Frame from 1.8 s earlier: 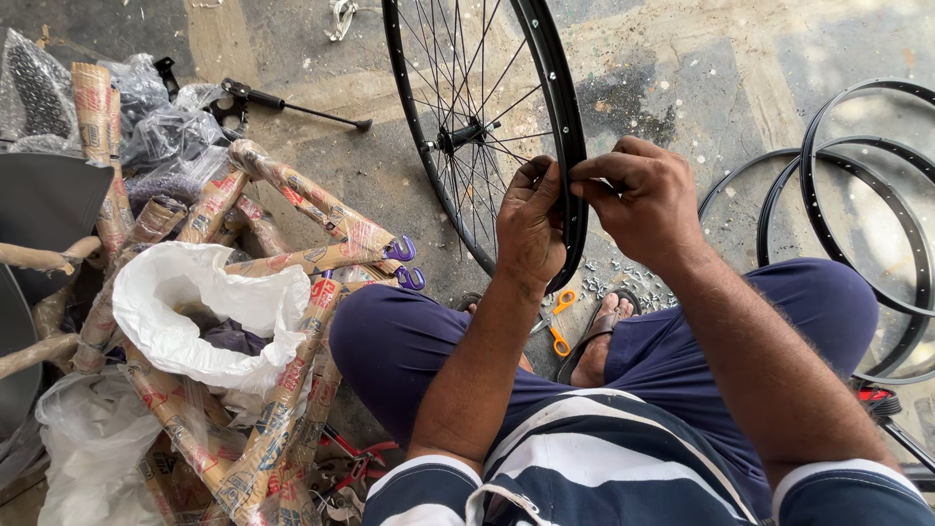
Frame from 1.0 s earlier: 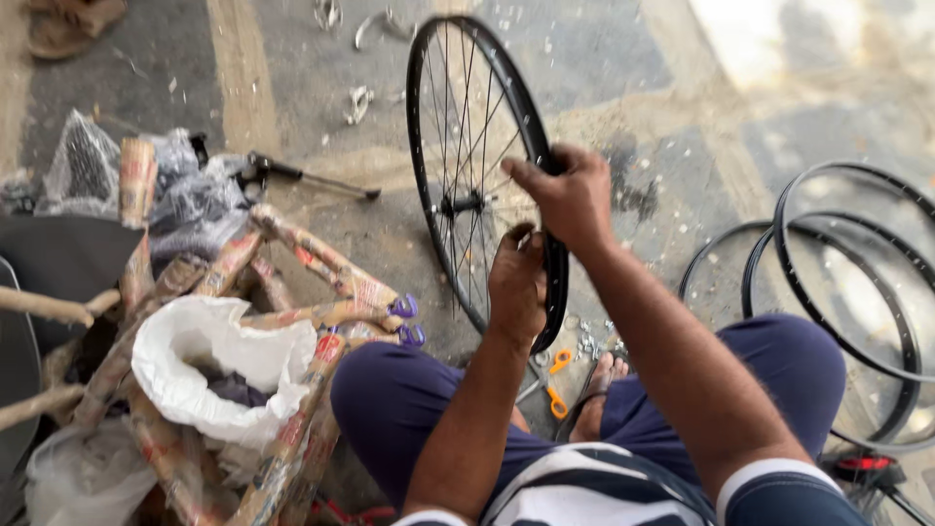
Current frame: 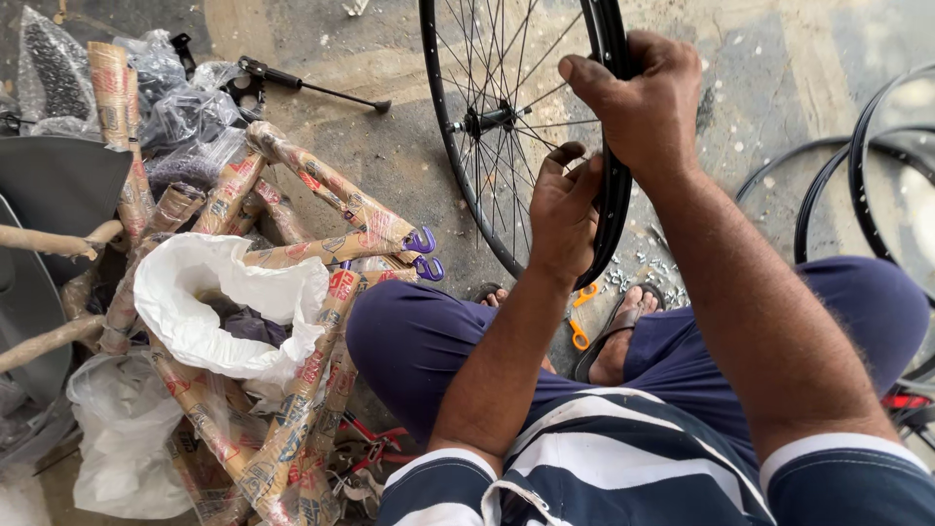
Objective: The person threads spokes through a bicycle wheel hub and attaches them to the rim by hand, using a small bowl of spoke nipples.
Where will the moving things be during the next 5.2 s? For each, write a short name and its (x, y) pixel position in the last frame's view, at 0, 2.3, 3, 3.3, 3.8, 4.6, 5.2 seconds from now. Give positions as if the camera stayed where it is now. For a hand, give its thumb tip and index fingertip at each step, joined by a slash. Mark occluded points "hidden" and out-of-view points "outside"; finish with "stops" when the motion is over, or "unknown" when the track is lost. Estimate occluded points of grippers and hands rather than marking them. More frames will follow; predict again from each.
black spoked bicycle wheel: (511, 117) (511, 105) (522, 99) (521, 99) (507, 113) (510, 114) (501, 100)
left hand: (592, 165)/(583, 144) (464, 153)/(452, 146) (581, 186)/(571, 171) (587, 191)/(588, 178) (578, 156)/(576, 147) (580, 159)/(579, 151) (565, 151)/(567, 146)
right hand: (575, 62)/(599, 86) (574, 24)/(595, 37) unknown

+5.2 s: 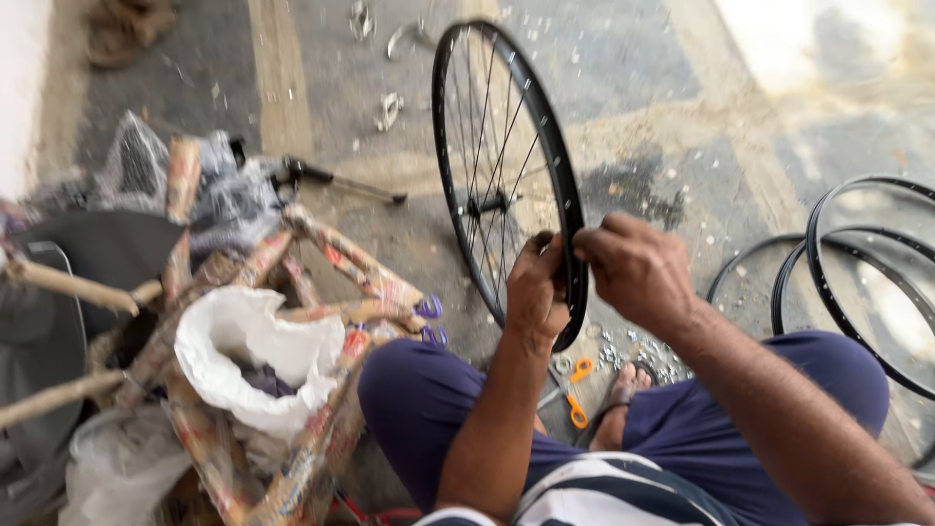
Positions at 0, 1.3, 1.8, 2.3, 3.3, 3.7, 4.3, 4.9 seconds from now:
black spoked bicycle wheel: (501, 197) (507, 198) (502, 201) (503, 199) (504, 207) (500, 206) (515, 216) (517, 217)
left hand: (553, 238)/(556, 234) (555, 244)/(551, 235) (555, 246)/(550, 234) (556, 249)/(549, 234) (548, 247)/(543, 252) (558, 260)/(557, 263) (573, 263)/(569, 253) (572, 261)/(568, 250)
right hand: (584, 247)/(582, 242) (537, 184)/(565, 203) (535, 186)/(560, 202) (535, 185)/(561, 201) (542, 178)/(571, 195) (536, 166)/(559, 167) (637, 309)/(632, 305) (626, 294)/(623, 285)

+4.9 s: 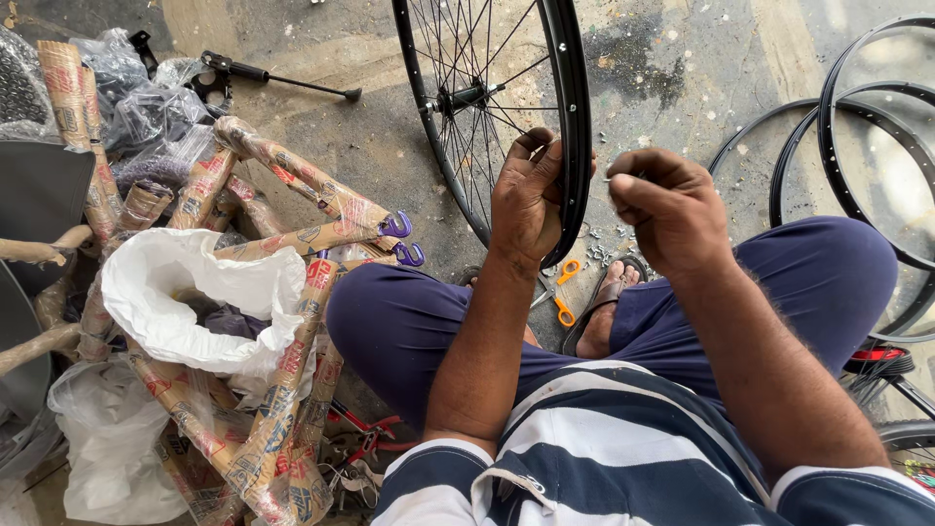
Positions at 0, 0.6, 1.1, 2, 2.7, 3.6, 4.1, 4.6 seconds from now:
black spoked bicycle wheel: (485, 95) (481, 92) (491, 91) (491, 88) (489, 88) (487, 72) stops
left hand: (554, 146)/(549, 132) (548, 143)/(547, 127) (552, 147)/(550, 127) (557, 146)/(553, 123) (569, 142)/(564, 127) (481, 148)/(459, 124) (476, 137)/(437, 114) (471, 122)/(440, 109)
right hand: (617, 181)/(614, 170) (575, 158)/(596, 148) (580, 108)/(589, 121) (583, 94)/(593, 99) (556, 79)/(578, 97) (521, 35)/(555, 43) (512, 38)/(539, 43) (511, 34)/(544, 44)

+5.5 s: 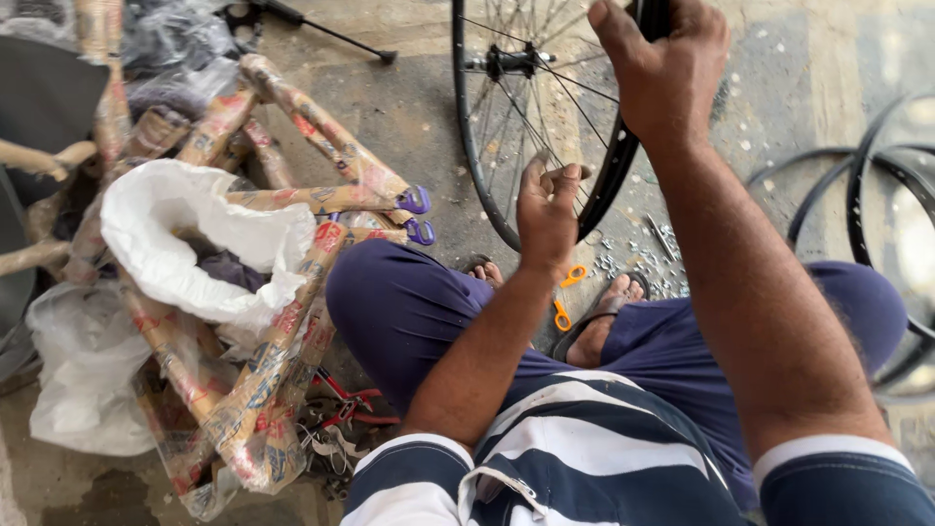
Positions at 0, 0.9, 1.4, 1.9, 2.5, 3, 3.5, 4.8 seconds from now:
black spoked bicycle wheel: (538, 63) (535, 84) (535, 82) (534, 82) (533, 83) (532, 85) (527, 85) (540, 87)
left hand: (575, 169)/(554, 153) (599, 153)/(593, 138) (589, 152)/(583, 138) (586, 154)/(580, 139) (587, 153)/(581, 139) stops
right hand: (606, 15)/(629, 35) (675, 209)/(662, 216) (664, 216)/(660, 219) (661, 213)/(650, 215) (667, 207)/(654, 211) (683, 199)/(672, 188) (639, 192)/(639, 180) (674, 135)/(656, 152)

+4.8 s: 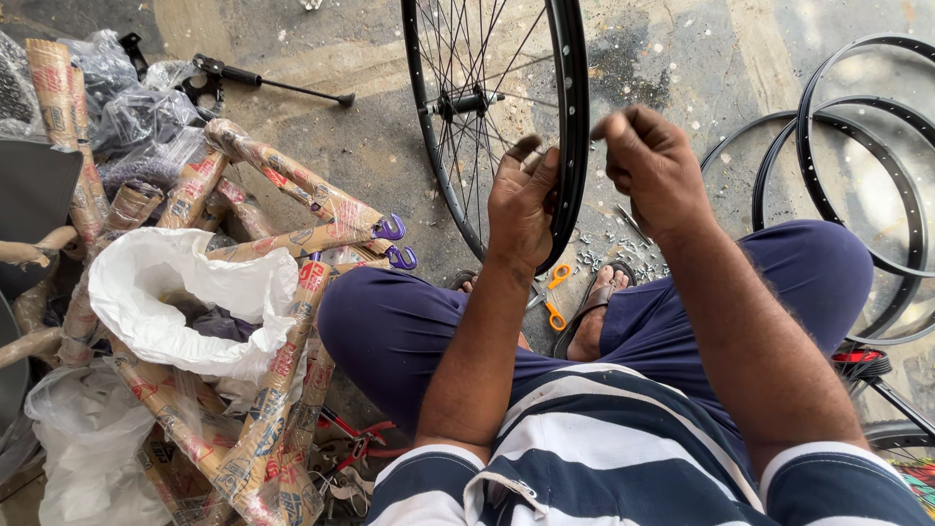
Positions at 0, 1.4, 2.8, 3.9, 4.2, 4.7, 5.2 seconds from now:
black spoked bicycle wheel: (486, 102) (548, 118) (602, 165) (599, 140) (600, 141) (603, 149) (594, 148)
left hand: (547, 155)/(537, 137) (616, 168)/(629, 150) (625, 234)/(636, 232) (664, 228)/(658, 225) (667, 227)/(659, 211) (624, 227)/(601, 219) (626, 251)/(611, 250)
right hand: (611, 123)/(600, 141) (630, 127)/(640, 130) (660, 222)/(660, 245) (674, 213)/(676, 217) (677, 213)/(681, 218) (680, 238)/(681, 246) (682, 219)/(681, 220)

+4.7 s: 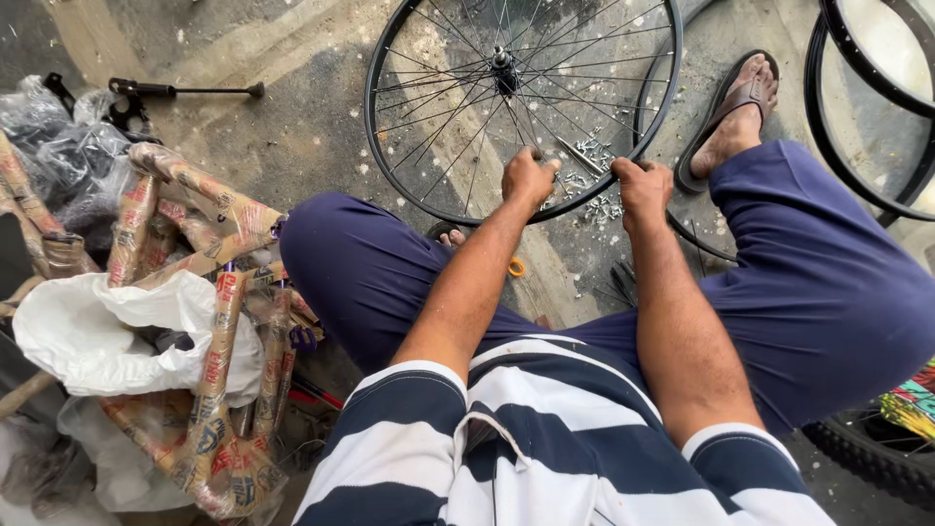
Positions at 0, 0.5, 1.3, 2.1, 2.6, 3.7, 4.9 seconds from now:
black spoked bicycle wheel: (519, 80) (507, 81) (441, 113) (449, 121) (448, 121) (446, 114) (442, 109)
left hand: (559, 162)/(539, 156) (564, 189)/(552, 190) (564, 153)/(550, 150) (569, 172)/(551, 168) (569, 178)/(556, 173) (562, 160)/(533, 157) (546, 169)/(546, 157)
right hand: (615, 165)/(623, 172) (615, 143)/(618, 142) (605, 163)/(605, 164) (589, 184)/(589, 179) (578, 188)/(583, 181) (558, 179)/(560, 171) (551, 145)/(550, 163)

